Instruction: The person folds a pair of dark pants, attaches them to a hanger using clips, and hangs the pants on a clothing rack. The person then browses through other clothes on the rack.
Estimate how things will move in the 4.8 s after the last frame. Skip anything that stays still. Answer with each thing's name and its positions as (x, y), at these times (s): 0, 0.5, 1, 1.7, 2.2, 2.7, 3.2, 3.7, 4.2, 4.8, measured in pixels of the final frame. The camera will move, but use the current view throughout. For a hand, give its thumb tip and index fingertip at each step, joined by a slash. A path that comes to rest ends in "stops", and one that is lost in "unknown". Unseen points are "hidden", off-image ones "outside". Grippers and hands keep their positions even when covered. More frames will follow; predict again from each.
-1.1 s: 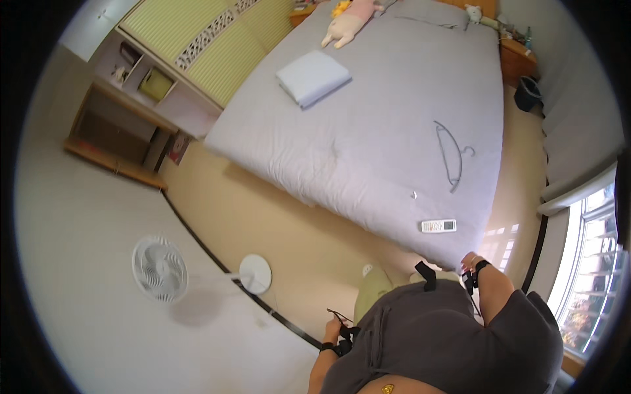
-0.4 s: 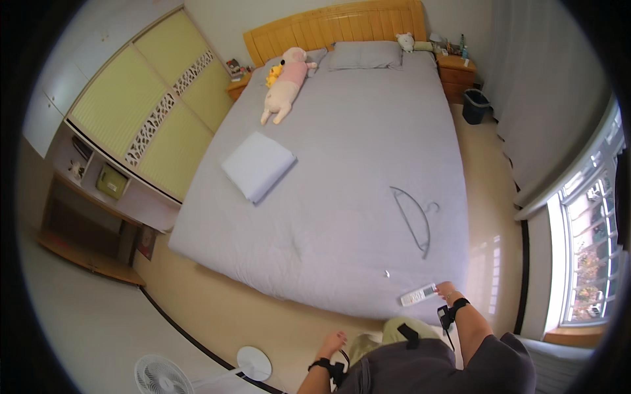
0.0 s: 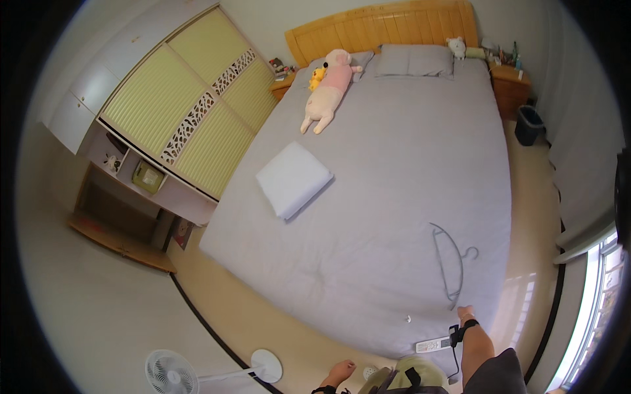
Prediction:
gray plastic hanger: (453, 264) (451, 255) (467, 231) outside outside outside hidden hidden hidden hidden
left hand: (356, 366)/(353, 366) (367, 357)/(364, 356) (365, 341)/(361, 333) (285, 375)/(287, 338) (314, 371)/(314, 373) outside unknown
right hand: (459, 311)/(463, 310) (449, 302)/(449, 303) (475, 250)/(474, 248) outside outside outside unknown

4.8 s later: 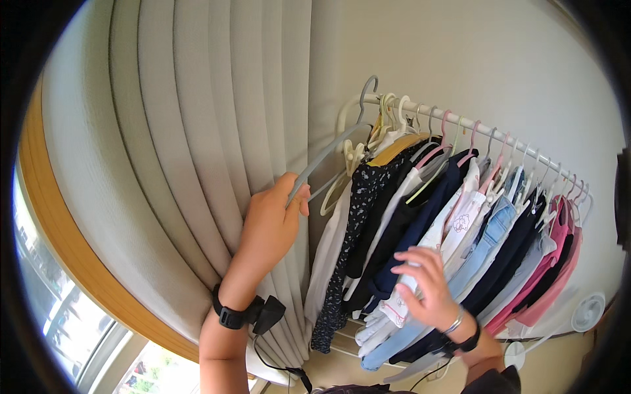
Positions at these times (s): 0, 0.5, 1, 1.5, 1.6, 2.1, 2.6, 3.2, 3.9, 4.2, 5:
gray plastic hanger: (337, 150) (329, 146) (327, 147) (347, 122) (337, 117) (301, 117) (293, 113) (343, 129) (357, 133) (352, 138) hidden
left hand: (300, 191)/(301, 196) (301, 182)/(303, 186) (299, 179)/(301, 175) (326, 148)/(326, 145) (320, 144)/(317, 144) (273, 157)/(273, 157) (248, 165)/(254, 169) (317, 154)/(310, 157) (344, 148)/(335, 156) (337, 153)/(330, 165) (357, 214)/(344, 174)
right hand: (400, 284)/(400, 271) (384, 102)/(396, 88) (383, 108)/(393, 97) (380, 108)/(383, 97) (377, 107)/(380, 98) (381, 109)/(373, 96) (379, 109)/(369, 96) (380, 110)/(373, 96) (382, 111)/(378, 94) (383, 111)/(377, 95) (374, 109)/(379, 94)

